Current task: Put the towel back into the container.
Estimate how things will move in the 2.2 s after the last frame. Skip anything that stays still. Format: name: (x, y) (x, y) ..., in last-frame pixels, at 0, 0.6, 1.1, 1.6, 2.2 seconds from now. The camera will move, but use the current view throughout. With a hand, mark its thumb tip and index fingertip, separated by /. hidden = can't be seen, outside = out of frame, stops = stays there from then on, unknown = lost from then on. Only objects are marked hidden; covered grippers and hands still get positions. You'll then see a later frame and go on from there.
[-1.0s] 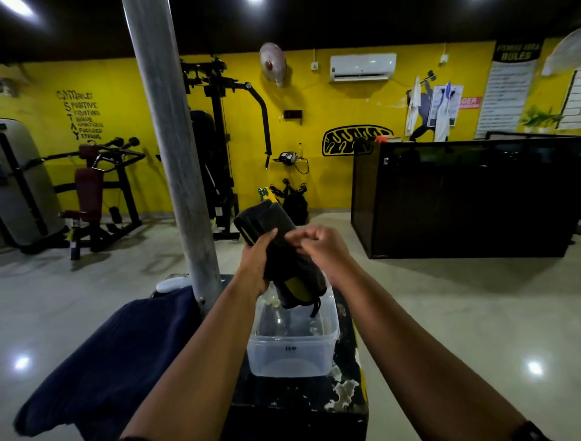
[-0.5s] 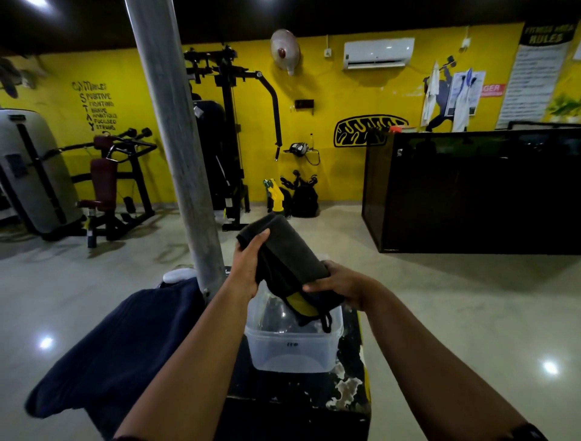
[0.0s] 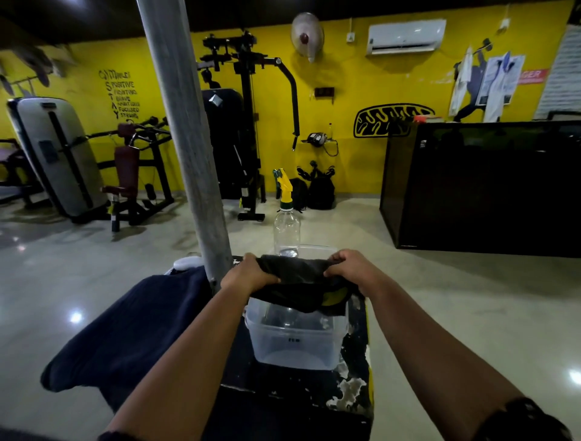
dark gray and yellow towel: (301, 284) (312, 308) (312, 307) (312, 310) (313, 302)
left hand: (287, 279)/(263, 272) (290, 334)/(291, 295) (299, 323)/(291, 320) (295, 340)/(302, 328) (298, 324)/(308, 317)
right hand: (324, 277)/(326, 268) (311, 284)/(304, 264) (302, 282)/(297, 270) (317, 305)/(317, 293) (325, 284)/(317, 280)

